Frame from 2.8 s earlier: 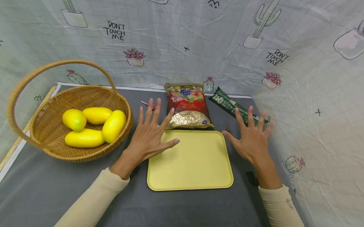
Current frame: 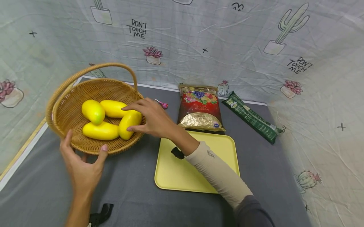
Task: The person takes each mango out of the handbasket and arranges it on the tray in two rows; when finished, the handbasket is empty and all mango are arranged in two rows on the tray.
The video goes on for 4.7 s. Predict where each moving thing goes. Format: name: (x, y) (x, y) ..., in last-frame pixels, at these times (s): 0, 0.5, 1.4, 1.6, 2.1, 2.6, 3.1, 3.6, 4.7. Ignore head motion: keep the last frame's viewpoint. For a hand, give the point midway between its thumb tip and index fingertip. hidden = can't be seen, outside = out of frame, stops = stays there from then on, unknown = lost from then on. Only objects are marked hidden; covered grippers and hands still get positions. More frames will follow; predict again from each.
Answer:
yellow mango: (130, 124) (127, 126) (126, 127) (126, 127) (124, 121) (130, 112) (153, 110) (172, 119) (174, 136)
right hand: (123, 120) (121, 125) (123, 127) (122, 127) (119, 121) (125, 111) (148, 109) (169, 119) (172, 134)

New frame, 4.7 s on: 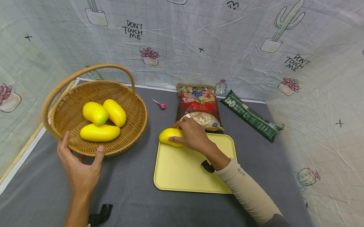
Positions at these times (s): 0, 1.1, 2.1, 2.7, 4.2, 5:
yellow mango with green tip: (96, 113) (96, 113) (92, 113) (93, 113) (142, 119) (189, 128)
right hand: (170, 134) (121, 115) (88, 112) (92, 112) (146, 119) (193, 129)

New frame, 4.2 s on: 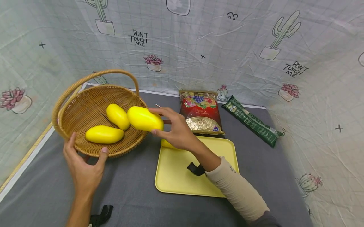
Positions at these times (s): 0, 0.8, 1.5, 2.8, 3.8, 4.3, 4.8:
yellow mango with green tip: (145, 119) (189, 129) (214, 140) stops
right hand: (149, 121) (193, 131) (219, 142) (219, 143) (171, 124) (137, 125) (113, 126)

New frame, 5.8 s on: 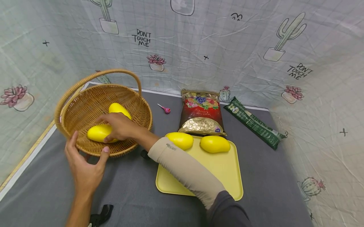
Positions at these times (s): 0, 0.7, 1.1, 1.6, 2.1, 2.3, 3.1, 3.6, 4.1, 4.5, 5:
yellow mango: (104, 133) (102, 133) (99, 126) (109, 122) (133, 126) (143, 129) (173, 146) (177, 157) (174, 163) (172, 163) (171, 164)
right hand: (98, 132) (97, 132) (95, 126) (106, 122) (129, 126) (140, 128) (169, 146) (173, 158) (169, 164) (168, 164) (162, 160)

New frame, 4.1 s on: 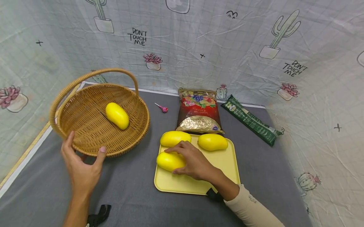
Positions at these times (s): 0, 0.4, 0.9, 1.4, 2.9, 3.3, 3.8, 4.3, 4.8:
yellow mango: (117, 115) (117, 115) (117, 115) (117, 115) (114, 114) (114, 118) (113, 127) (110, 126) (114, 126)
right hand: (168, 163) (166, 163) (160, 159) (135, 135) (106, 111) (108, 117) (107, 125) (103, 123) (109, 122)

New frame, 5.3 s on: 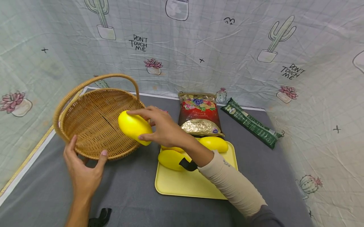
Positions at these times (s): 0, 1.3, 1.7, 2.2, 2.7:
yellow mango: (135, 127) (201, 150) (209, 161) stops
right hand: (131, 126) (200, 150) (209, 160) (209, 165) (212, 161)

